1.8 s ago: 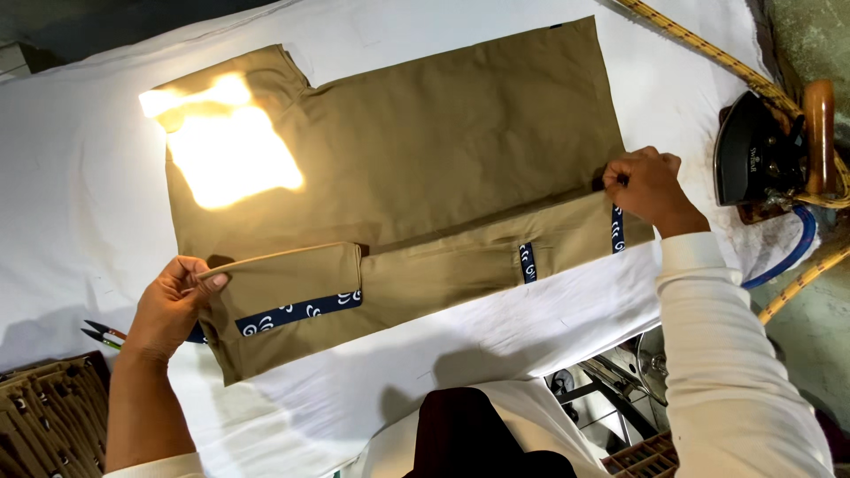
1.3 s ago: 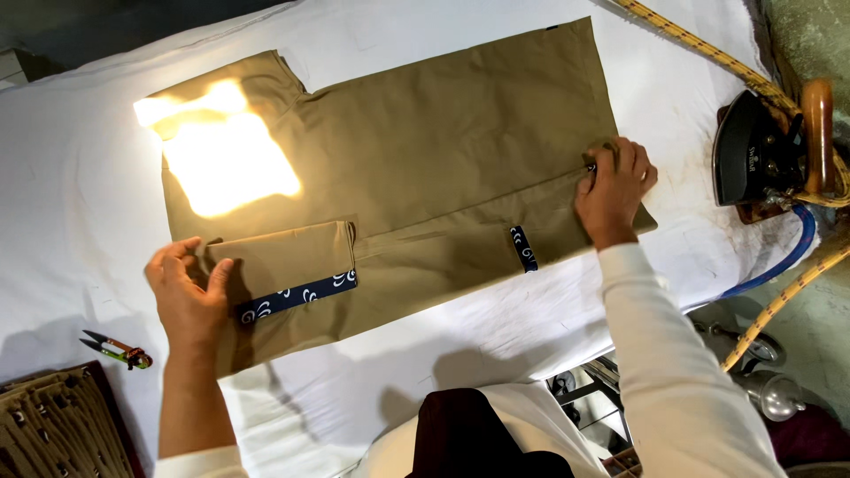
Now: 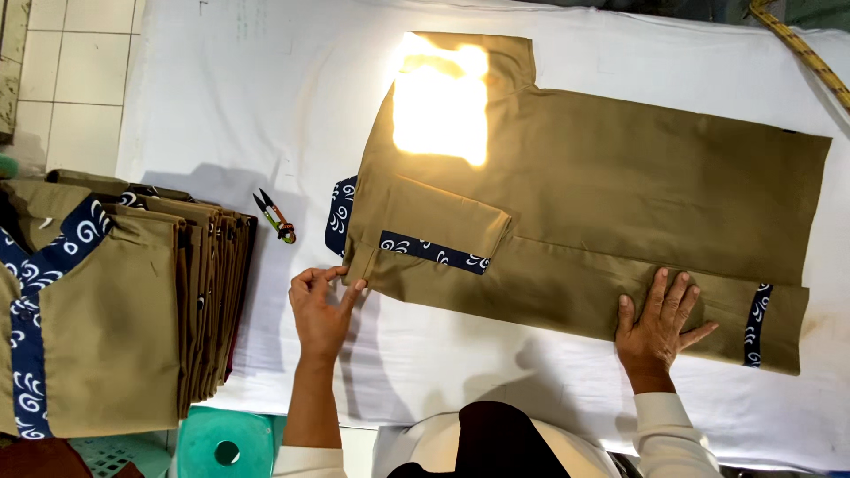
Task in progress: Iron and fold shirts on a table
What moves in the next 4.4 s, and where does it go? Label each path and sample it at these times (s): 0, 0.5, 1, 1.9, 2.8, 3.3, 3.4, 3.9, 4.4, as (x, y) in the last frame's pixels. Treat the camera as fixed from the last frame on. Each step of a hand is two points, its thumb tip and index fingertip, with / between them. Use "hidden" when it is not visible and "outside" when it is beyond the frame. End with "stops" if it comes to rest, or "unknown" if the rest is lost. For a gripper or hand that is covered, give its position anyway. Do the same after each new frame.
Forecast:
khaki shirt with navy patterned trim: (571, 212) (568, 214) (570, 215) (527, 211) (553, 211) (547, 203) (555, 207) (569, 209) (570, 214)
left hand: (360, 282)/(347, 270) (360, 287)/(349, 284) (357, 283)/(340, 291) (427, 292)/(380, 255) (353, 293)/(315, 282) (420, 290)/(381, 258) (420, 289)/(383, 257) (345, 288)/(332, 281) (355, 152)/(352, 144)
right hand: (625, 296)/(665, 271) (625, 297)/(664, 271) (625, 297)/(664, 271) (639, 300)/(678, 272) (704, 310)/(733, 294) (588, 238)/(591, 238) (631, 245)/(634, 246) (735, 376)/(737, 378) (735, 190)/(735, 186)

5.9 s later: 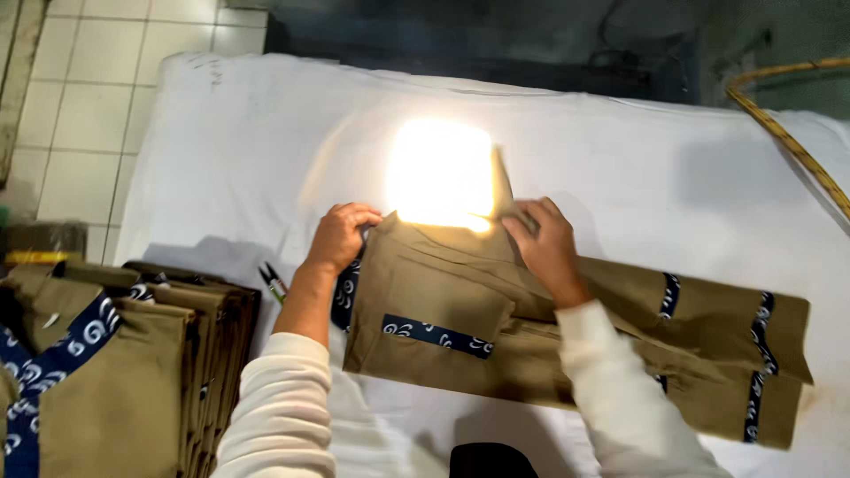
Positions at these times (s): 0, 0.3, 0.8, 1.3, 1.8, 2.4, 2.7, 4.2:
khaki shirt with navy patterned trim: (564, 332) (564, 331) (562, 338) (518, 317) (519, 306) (566, 333) stops
left hand: (369, 220)/(382, 225) (365, 217)/(380, 225) (392, 226)/(380, 221) (579, 280)/(584, 270) (641, 327)/(648, 280) (447, 241)/(446, 223) (369, 228)/(361, 221) (447, 329)/(450, 311)
right hand: (497, 237)/(511, 220) (513, 325)/(490, 319) (539, 249)/(546, 249) (825, 336)/(831, 334) (800, 302)/(809, 310) (634, 297)/(669, 265) (632, 292)/(665, 264) (471, 394)/(474, 396)

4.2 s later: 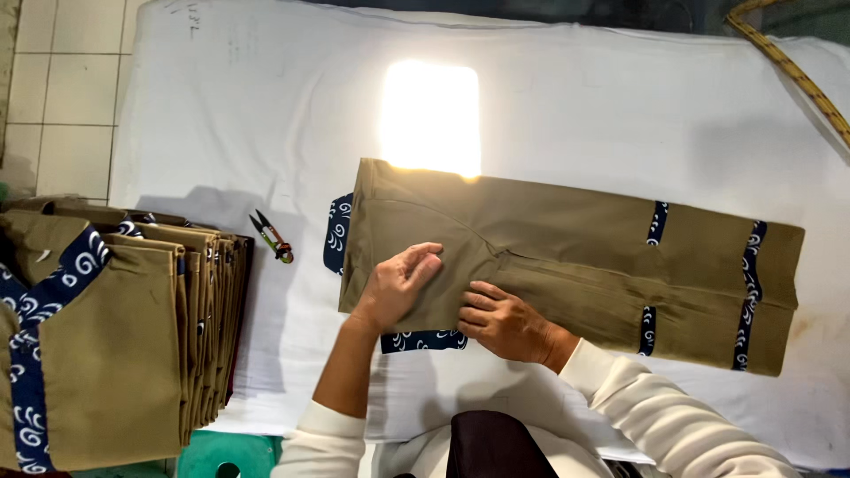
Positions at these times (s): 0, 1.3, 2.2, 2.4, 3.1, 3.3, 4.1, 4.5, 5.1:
khaki shirt with navy patterned trim: (564, 268) (563, 262) (570, 266) (567, 269) (556, 263) (550, 260) (556, 263) (555, 271) (527, 266)
left hand: (437, 261)/(441, 247) (388, 192)/(365, 142) (398, 269)/(390, 226) (395, 266)/(384, 229) (445, 200)/(414, 164) (492, 225)/(494, 211) (714, 263)/(694, 211) (716, 278)/(703, 226) (672, 394)/(662, 340)
right hand: (463, 327)/(467, 328) (506, 211)/(508, 194) (473, 232)/(478, 197) (453, 248)/(461, 207) (753, 305)/(750, 267) (812, 309)/(805, 308) (762, 286)/(789, 293) (793, 280)/(792, 280) (705, 275)/(729, 227)

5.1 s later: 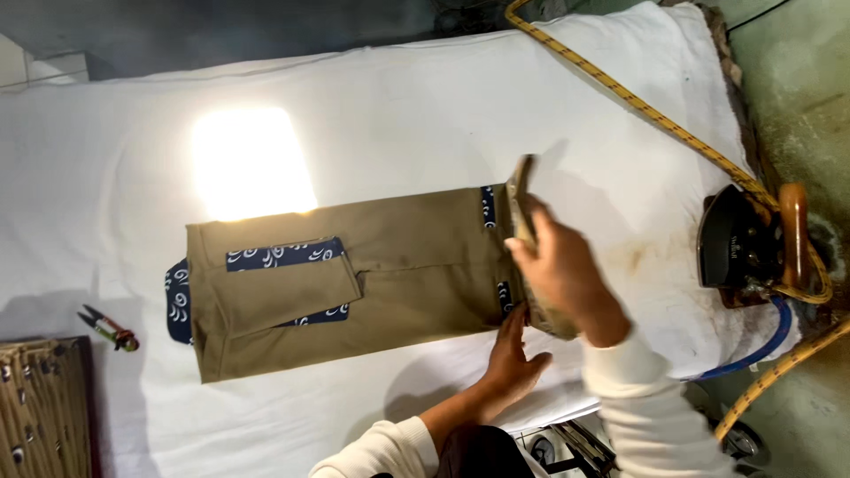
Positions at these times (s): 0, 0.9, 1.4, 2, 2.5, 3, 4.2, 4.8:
khaki shirt with navy patterned trim: (379, 279) (358, 283) (360, 280) (356, 283) (361, 283) (327, 288) (250, 299) (256, 292)
left hand: (543, 354)/(526, 308) (426, 286)/(407, 260) (435, 282)/(434, 249) (446, 292)/(415, 252) (511, 364)/(491, 294) (395, 331)/(397, 304) (266, 361)/(256, 355) (226, 272)/(190, 243)
right hand: (513, 243)/(520, 195) (467, 275)/(480, 238) (476, 217)/(485, 186) (506, 317)/(526, 315) (518, 310)/(529, 314) (454, 138)/(407, 178) (272, 235)/(293, 197) (296, 175)/(322, 200)

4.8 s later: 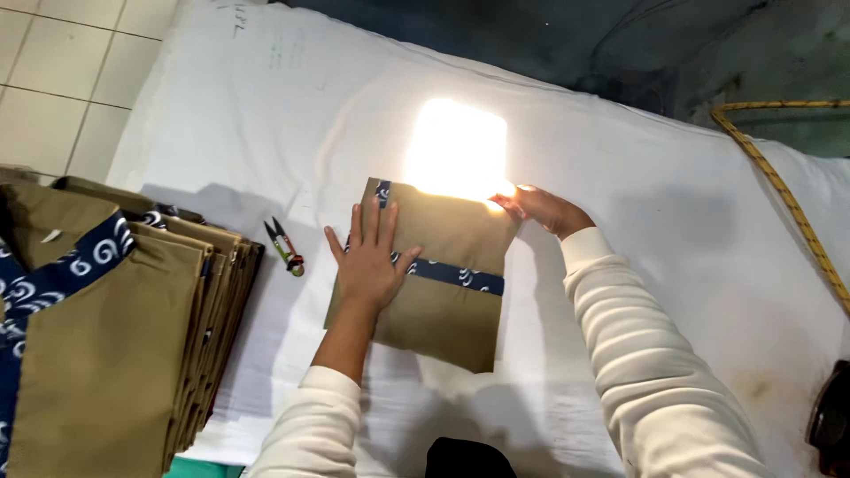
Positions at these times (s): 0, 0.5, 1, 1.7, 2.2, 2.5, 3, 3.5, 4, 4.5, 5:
khaki shirt with navy patterned trim: (422, 272) (423, 273) (434, 278) (442, 276) (441, 277) (439, 278) (443, 280) (435, 280) (435, 275) (435, 275) (422, 274)
small thread snips: (284, 247) (284, 247) (284, 247) (284, 247) (284, 247) (284, 247) (284, 247) (284, 247) (284, 247) (411, 276) (535, 327)
left hand: (418, 246)/(393, 206) (421, 252)/(398, 211) (425, 254)/(402, 213) (427, 252)/(404, 211) (427, 253)/(403, 210) (425, 253)/(402, 211) (426, 253)/(403, 212) (423, 254)/(401, 213) (353, 239)/(340, 215) (402, 308)/(390, 280) (479, 303)/(477, 297)
right hand: (504, 186)/(504, 214) (469, 233)/(486, 202) (486, 358)/(501, 315) (497, 372)/(482, 359) (481, 299)/(481, 304) (489, 307)/(492, 310) (484, 309)/(484, 305) (493, 321)/(494, 322) (517, 335)/(525, 354) (508, 322)/(497, 303) (531, 319)/(524, 306)

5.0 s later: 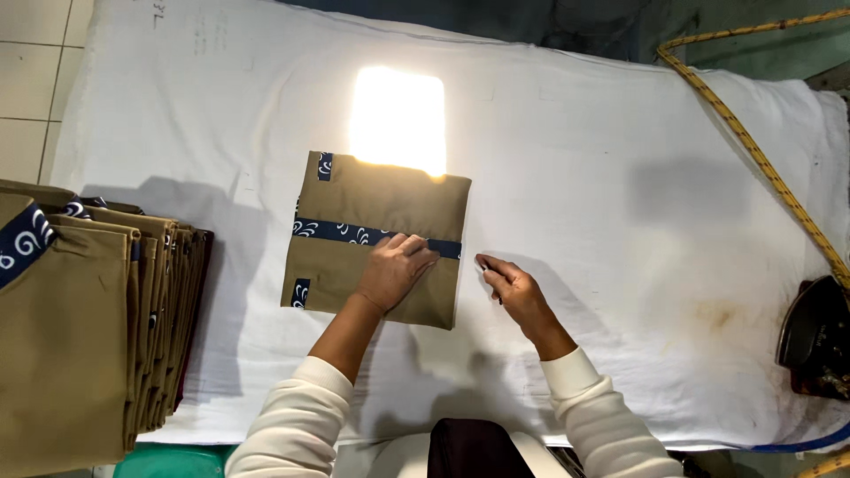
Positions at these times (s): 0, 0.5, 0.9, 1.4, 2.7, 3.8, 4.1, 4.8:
khaki shirt with navy patterned trim: (377, 239) (374, 241) (372, 237) (365, 234) (545, 260) (552, 272) (541, 277) (552, 276)
small thread snips: (491, 276) (452, 259) (442, 257) (268, 212) (252, 229) stops
left hand: (434, 260)/(433, 255) (421, 247)/(418, 247) (414, 244)/(413, 247) (274, 328)/(273, 325) (452, 208)/(489, 118) (533, 262)/(540, 238) (477, 323)/(465, 318) (494, 325)/(486, 326)
right hand: (485, 268)/(480, 258) (448, 267)/(448, 260) (440, 263)/(439, 259) (261, 210)/(265, 200) (586, 310)/(601, 296) (574, 289)/(594, 260) (567, 289)/(588, 260) (587, 367)/(605, 348)

